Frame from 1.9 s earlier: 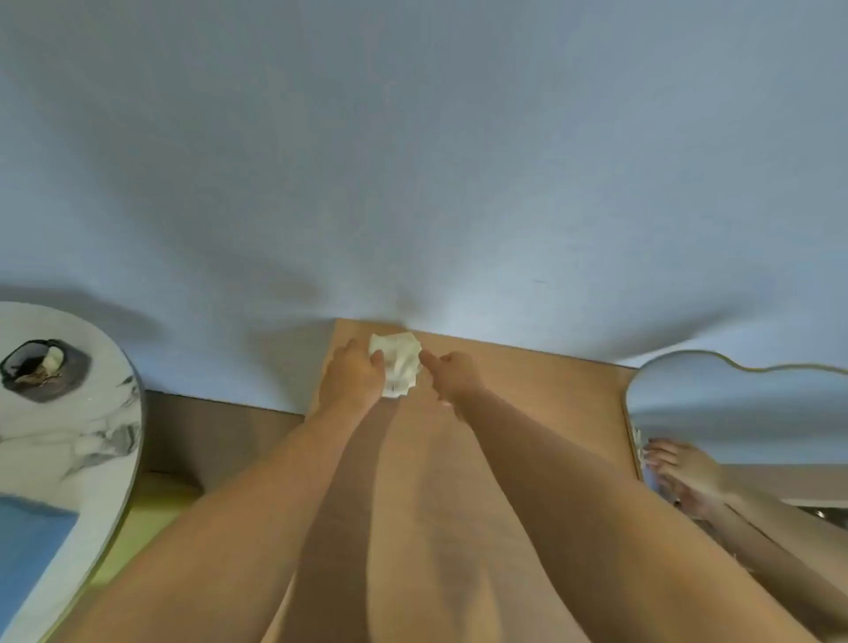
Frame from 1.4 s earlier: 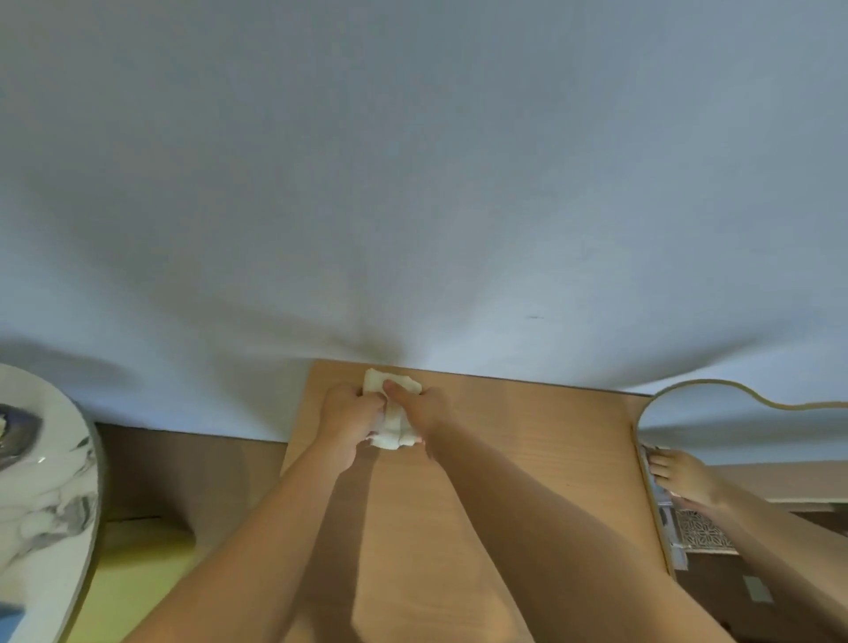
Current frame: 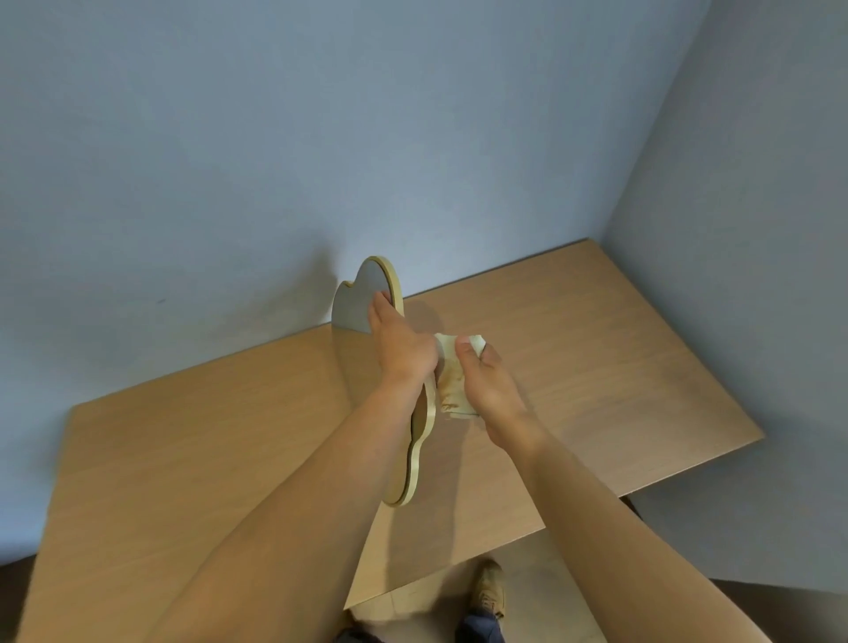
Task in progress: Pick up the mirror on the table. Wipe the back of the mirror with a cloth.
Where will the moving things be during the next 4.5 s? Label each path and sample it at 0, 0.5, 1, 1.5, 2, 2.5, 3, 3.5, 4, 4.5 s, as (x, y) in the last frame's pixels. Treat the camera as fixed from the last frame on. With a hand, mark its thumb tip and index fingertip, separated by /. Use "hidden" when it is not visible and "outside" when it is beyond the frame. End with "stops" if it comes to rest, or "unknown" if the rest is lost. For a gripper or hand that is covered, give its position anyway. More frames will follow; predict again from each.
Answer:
folded white cloth: (456, 377) (382, 388) (241, 460) (328, 473) (257, 478) (378, 479) (255, 477) (300, 453) (346, 453) (228, 455)
cloud-shaped mirror with wooden back: (380, 378) (336, 391) (282, 412) (273, 424) (275, 423) (277, 425) (279, 423) (275, 429) (275, 428) (280, 421)
left hand: (420, 351)/(374, 296) (331, 356)/(326, 309) (216, 407)/(221, 381) (205, 430)/(208, 408) (201, 435)/(206, 413) (206, 433)/(209, 410) (206, 431)/(211, 407) (205, 427)/(204, 402) (204, 429)/(205, 404) (195, 428)/(208, 406)
right hand: (461, 336)/(455, 349) (388, 342)/(387, 358) (220, 446)/(261, 436) (319, 462)/(351, 465) (244, 471)/(280, 466) (375, 464)/(398, 474) (248, 467)/(281, 470) (295, 432)/(318, 443) (344, 434)/(360, 450) (220, 441)/(243, 450)

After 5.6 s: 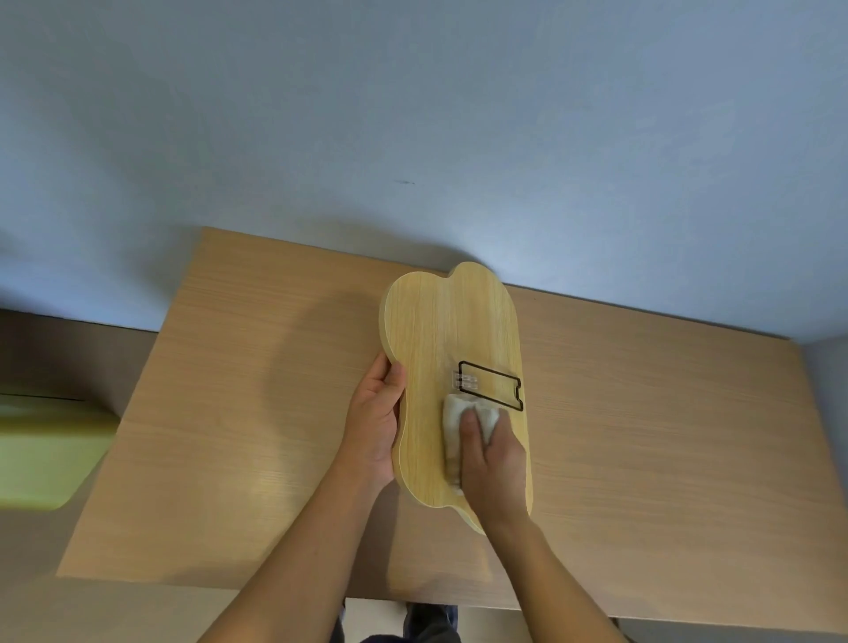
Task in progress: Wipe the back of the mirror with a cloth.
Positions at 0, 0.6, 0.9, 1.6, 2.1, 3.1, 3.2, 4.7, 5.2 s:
folded white cloth: (462, 430) (428, 348) (440, 341) (481, 314) (440, 279) (527, 311) (525, 308) (518, 323) (503, 324)
right hand: (470, 411)/(472, 431) (433, 327)/(443, 347) (448, 320)/(459, 341) (489, 294)/(493, 314) (446, 257)/(451, 273) (537, 295)/(542, 314) (535, 288)/(539, 307) (525, 303)/(529, 321) (512, 304)/(517, 323)

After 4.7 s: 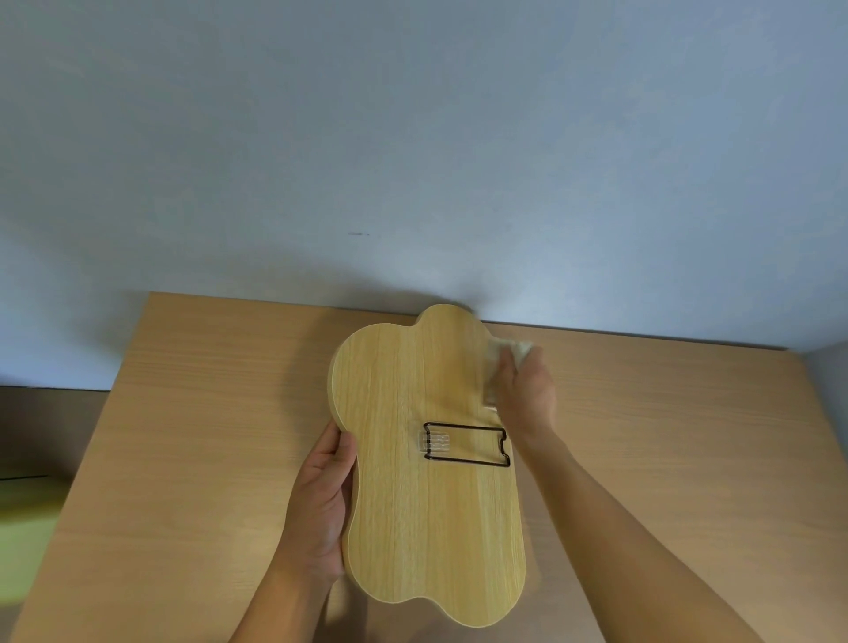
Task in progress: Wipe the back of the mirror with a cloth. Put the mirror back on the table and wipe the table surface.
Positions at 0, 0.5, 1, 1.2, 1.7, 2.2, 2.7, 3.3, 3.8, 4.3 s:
folded white cloth: (501, 369) (486, 369) (434, 428) (466, 431) (477, 429) (524, 445) (480, 438) (444, 434) (550, 424) (533, 449)
cloud-shaped mirror with wooden back: (428, 459) (427, 456) (419, 454) (419, 453) (423, 451) (429, 450) (430, 450) (430, 451) (438, 453) (468, 449)
left hand: (353, 432)/(370, 404) (353, 430)/(370, 401) (356, 428)/(374, 400) (356, 430)/(374, 400) (357, 430)/(373, 403) (358, 430)/(374, 402) (358, 430)/(374, 400) (360, 428)/(376, 400) (372, 428)/(387, 399) (478, 462)/(470, 391)
right hand: (506, 347)/(513, 365) (493, 348)/(500, 367) (443, 402)/(446, 421) (476, 405)/(479, 427) (488, 401)/(488, 421) (535, 424)/(542, 443) (489, 414)/(493, 434) (456, 407)/(459, 426) (549, 432)/(557, 414) (502, 474)/(501, 403)

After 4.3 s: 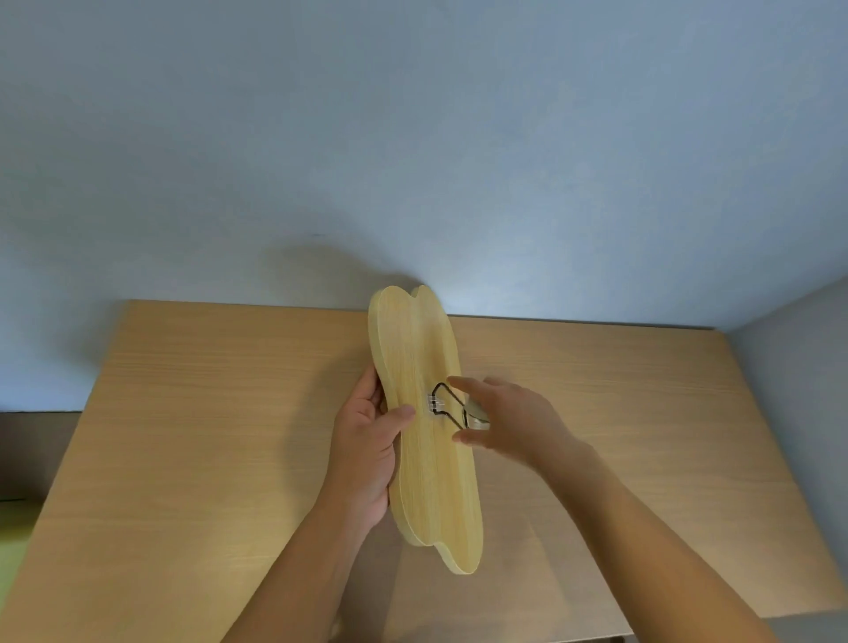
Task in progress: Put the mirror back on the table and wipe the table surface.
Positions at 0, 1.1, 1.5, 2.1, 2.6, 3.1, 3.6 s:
folded white cloth: (477, 412) hidden hidden (695, 358) (320, 350) (168, 331) (183, 340)
cloud-shaped mirror with wooden back: (427, 424) (525, 409) (522, 409) (536, 395) stops
left hand: (417, 412)/(411, 356) (616, 398)/(599, 330) (624, 395)/(605, 330) (675, 337)/(699, 344) (288, 346)/(311, 341) (140, 327)/(155, 327) (157, 336)/(162, 346)

